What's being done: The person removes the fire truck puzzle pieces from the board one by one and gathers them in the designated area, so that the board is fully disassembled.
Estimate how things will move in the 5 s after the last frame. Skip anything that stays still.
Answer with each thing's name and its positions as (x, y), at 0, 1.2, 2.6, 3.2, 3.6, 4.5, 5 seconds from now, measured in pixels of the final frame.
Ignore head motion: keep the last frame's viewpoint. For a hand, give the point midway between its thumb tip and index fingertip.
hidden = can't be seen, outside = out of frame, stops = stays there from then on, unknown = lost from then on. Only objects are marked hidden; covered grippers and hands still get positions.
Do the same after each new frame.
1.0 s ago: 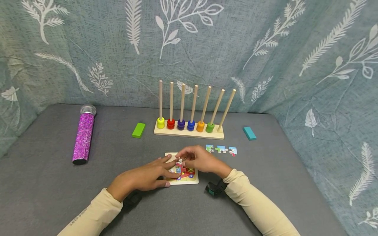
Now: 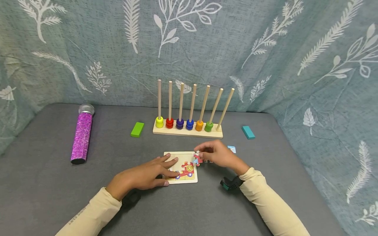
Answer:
red and blue puzzle piece with truck cab window: (197, 159) (221, 159) hidden hidden hidden hidden hidden
right hand: (190, 151) (212, 153) (194, 157) (185, 158) (183, 159) (181, 158) (178, 159)

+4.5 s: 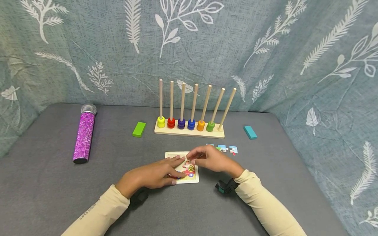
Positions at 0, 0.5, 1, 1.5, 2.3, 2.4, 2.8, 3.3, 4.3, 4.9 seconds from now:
red puzzle piece with yellow hose reel: (190, 167) (189, 167) (189, 168) (193, 165) (205, 160) (208, 159) (223, 156) (229, 158) (233, 160) (235, 161)
right hand: (182, 158) (180, 159) (181, 165) (185, 162) (195, 157) (199, 156) (213, 153) (220, 154) (223, 156) (219, 152)

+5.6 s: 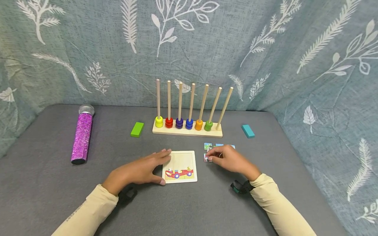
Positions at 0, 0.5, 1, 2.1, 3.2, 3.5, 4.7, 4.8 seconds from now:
puzzle piece with truck front bumper: (169, 174) (169, 174) (169, 174) (169, 174) (170, 175) (171, 173) (196, 166) (199, 167)
right hand: (200, 157) (188, 160) (174, 165) (165, 169) (164, 168) (165, 165) (189, 159) (192, 160)

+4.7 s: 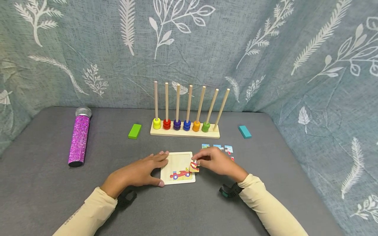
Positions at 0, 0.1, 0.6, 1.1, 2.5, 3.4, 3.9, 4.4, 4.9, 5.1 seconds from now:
puzzle piece with truck front bumper: (194, 167) (197, 167) (207, 167) (207, 169) hidden hidden hidden hidden hidden hidden
right hand: (187, 160) (190, 160) (198, 161) (200, 161) (182, 167) (177, 170) (176, 171) (175, 170) (172, 170) (171, 172)

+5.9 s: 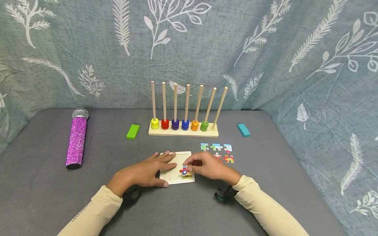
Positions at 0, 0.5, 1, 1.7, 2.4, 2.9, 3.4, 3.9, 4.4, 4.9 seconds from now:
puzzle piece with truck front wheel: (185, 172) (198, 167) (210, 165) (217, 170) (218, 170) (219, 172) hidden hidden hidden hidden
right hand: (179, 166) (190, 163) (202, 160) (209, 164) (208, 162) (195, 162) (184, 165) (180, 167) stops

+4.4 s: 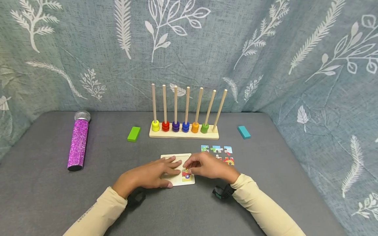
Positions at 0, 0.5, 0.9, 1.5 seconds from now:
puzzle piece with truck rear wheel: (187, 176) (187, 175) (190, 175) (210, 173)
right hand: (179, 168) (179, 170) (183, 168) (200, 167)

